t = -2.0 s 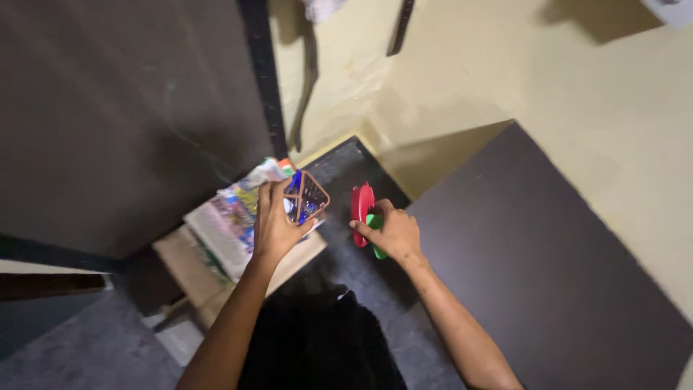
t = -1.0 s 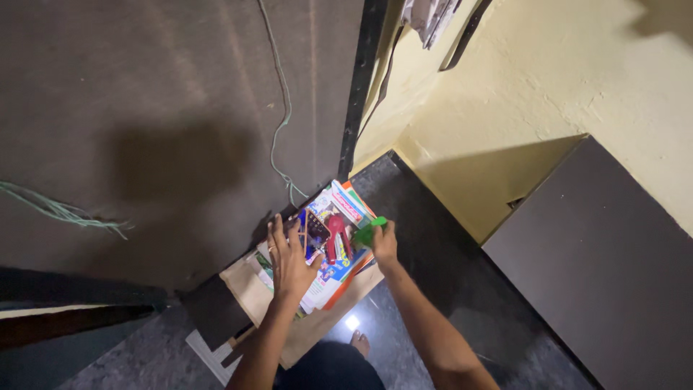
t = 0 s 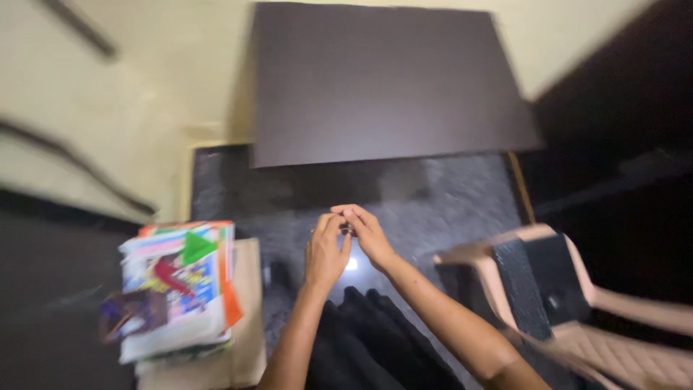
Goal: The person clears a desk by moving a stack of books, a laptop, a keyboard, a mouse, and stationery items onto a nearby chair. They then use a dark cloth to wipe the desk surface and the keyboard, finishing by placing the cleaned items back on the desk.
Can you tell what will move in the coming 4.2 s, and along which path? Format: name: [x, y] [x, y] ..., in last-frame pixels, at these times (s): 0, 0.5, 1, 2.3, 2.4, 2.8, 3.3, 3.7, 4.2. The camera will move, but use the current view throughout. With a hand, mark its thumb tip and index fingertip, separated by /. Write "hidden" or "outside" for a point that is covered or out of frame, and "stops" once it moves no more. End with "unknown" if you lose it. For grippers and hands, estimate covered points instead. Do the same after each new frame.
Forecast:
black cloth: hidden outside outside [481, 195] [473, 181] [542, 30] [444, 78] [457, 36] [398, 32]
left hand: [349, 233]/[345, 222] [554, 315]/[562, 297] outside [467, 185]/[479, 161] [457, 171]/[468, 152] [433, 93]/[440, 85] [390, 58]/[376, 42] [387, 49]/[371, 28] [382, 48]/[369, 32]
right hand: [347, 210]/[334, 210] [553, 298]/[542, 284] outside [501, 194]/[518, 147] [493, 178]/[501, 137] [542, 59]/[565, 27] [426, 82]/[446, 58] [444, 40]/[456, 23] [393, 45]/[397, 19]

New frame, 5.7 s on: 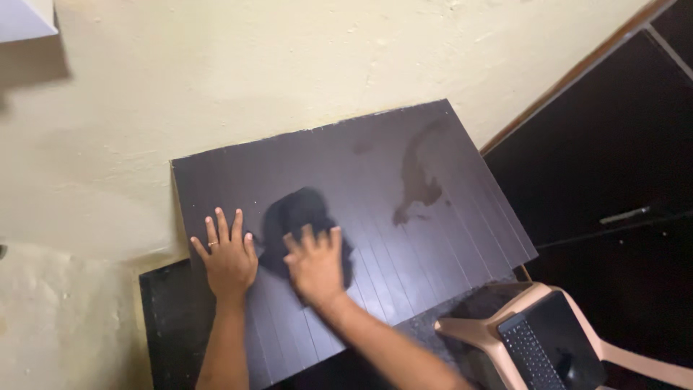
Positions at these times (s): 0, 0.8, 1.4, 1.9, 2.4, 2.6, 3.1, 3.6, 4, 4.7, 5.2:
black cloth: [305, 238] [294, 174] [334, 153] [456, 131] [402, 231] [446, 236] [405, 258] [456, 241] [436, 204] [414, 155] [469, 155]
left hand: [248, 235]/[235, 211] [240, 238]/[218, 212] [260, 213]/[236, 194] [368, 174]/[349, 150] [368, 183]/[356, 158] [370, 208]/[360, 181] [362, 230]/[358, 200] [367, 222]/[360, 198] [377, 188]/[362, 167] [372, 184]/[358, 163] [371, 183]/[359, 162]
right hand: [287, 258]/[288, 233] [276, 182]/[286, 161] [325, 156]/[324, 140] [448, 132]/[454, 116] [389, 240]/[389, 219] [439, 250]/[443, 229] [385, 269]/[395, 245] [476, 218]/[487, 199] [417, 209]/[420, 191] [393, 153]/[396, 137] [460, 136]/[472, 130]

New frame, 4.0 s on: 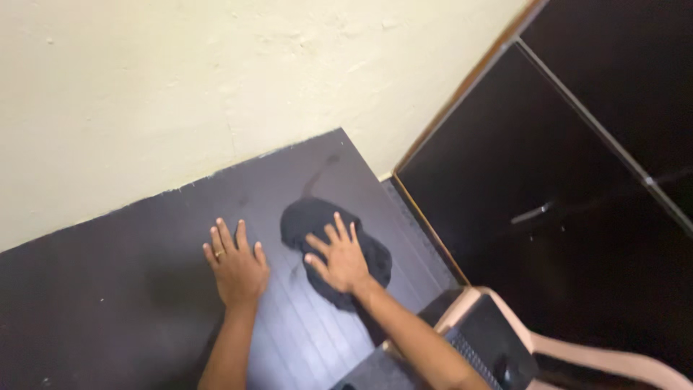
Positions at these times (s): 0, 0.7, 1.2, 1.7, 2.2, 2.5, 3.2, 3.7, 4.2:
black cloth: [331, 249] [301, 197] [367, 183] [418, 271] outside [278, 329] [246, 259] [94, 314] [33, 307]
left hand: [260, 245]/[239, 223] [252, 242]/[233, 220] [252, 241]/[234, 218] [257, 251]/[241, 227] [208, 350]/[196, 310] [87, 384]/[53, 359] [63, 385]/[37, 360] outside outside
right hand: [310, 260]/[313, 236] [275, 199]/[279, 179] [355, 165]/[367, 155] [401, 254]/[417, 241] outside/[218, 378] [269, 331]/[273, 301] [247, 258]/[237, 233] [75, 333]/[55, 297] [7, 339]/outside

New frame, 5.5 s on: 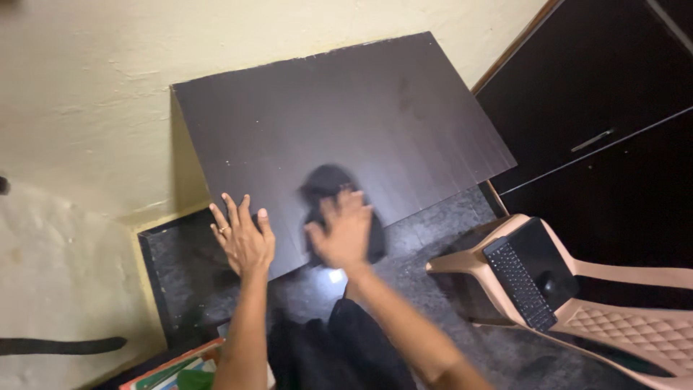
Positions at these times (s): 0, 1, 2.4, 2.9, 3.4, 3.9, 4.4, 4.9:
black cloth: [340, 214] [315, 193] [415, 64] [462, 105] [441, 164] [350, 192] [313, 196] [313, 127]
left hand: [264, 213]/[246, 198] [270, 216]/[248, 195] [320, 91]/[296, 74] [319, 91]/[295, 76] [308, 131]/[303, 108] [259, 152]/[254, 127] [257, 149]/[250, 125] [257, 148]/[245, 123]
right hand: [310, 228]/[328, 199] [292, 202]/[294, 173] [402, 55]/[413, 46] [451, 88]/[470, 83] [424, 149]/[446, 141] [337, 199]/[337, 177] [295, 202]/[296, 174] [291, 131]/[298, 105]

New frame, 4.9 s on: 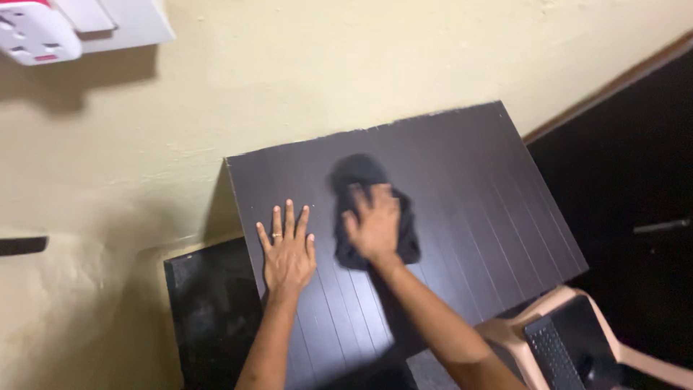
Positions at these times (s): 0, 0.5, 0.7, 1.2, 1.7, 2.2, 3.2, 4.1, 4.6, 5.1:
black cloth: [371, 211] [294, 211] [317, 292] [498, 278] [454, 263] [478, 200] [538, 182] [457, 306] [477, 302] [552, 340]
left hand: [311, 235]/[302, 206] [285, 227]/[236, 207] [270, 235]/[236, 209] [313, 253]/[299, 222] [360, 220]/[334, 195] [424, 183]/[406, 158] [463, 157]/[447, 131] [417, 263]/[432, 228] [420, 275]/[421, 245] [530, 308]/[531, 291]
right hand: [347, 213]/[358, 186] [274, 229]/[267, 197] [289, 316]/[290, 288] [470, 267]/[492, 255] [429, 268]/[433, 239] [455, 200]/[462, 173] [529, 165]/[542, 161] [432, 309]/[444, 281] [454, 308]/[468, 283] [558, 347]/[566, 331]

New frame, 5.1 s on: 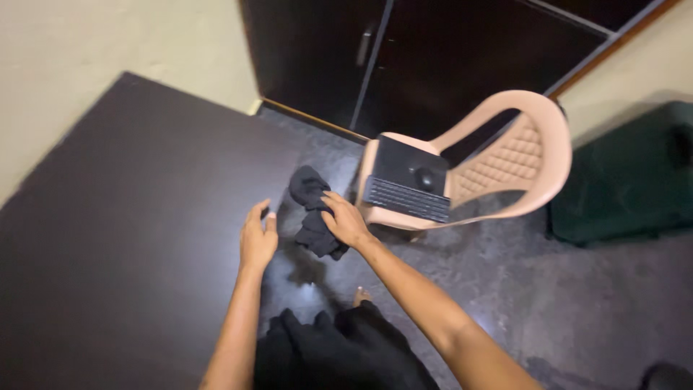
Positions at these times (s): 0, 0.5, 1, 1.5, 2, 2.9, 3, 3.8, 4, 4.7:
black cloth: [318, 213] [445, 196] [450, 208] [444, 207] [452, 214] [464, 68] [489, 55] [464, 54] [483, 26] [390, 87]
black keyboard: [407, 199] [407, 199] [408, 199] [399, 210] [418, 207] [402, 131] [395, 139] [388, 127] [384, 130] [318, 123]
left hand: [272, 214]/[267, 200] [426, 193]/[429, 181] [379, 192]/[370, 182] [376, 197]/[362, 194] [402, 184]/[393, 190] [346, 146]/[357, 137] [341, 150]/[352, 140] [328, 163]/[345, 146] [326, 167]/[342, 148] [260, 197]/[279, 170]
right hand: [324, 214]/[322, 198] [455, 193]/[455, 184] [462, 203]/[462, 197] [458, 203]/[457, 201] [472, 212]/[473, 208] [438, 74]/[440, 45] [463, 45]/[468, 36] [438, 71]/[439, 48] [471, 31]/[477, 20] [376, 92]/[399, 71]

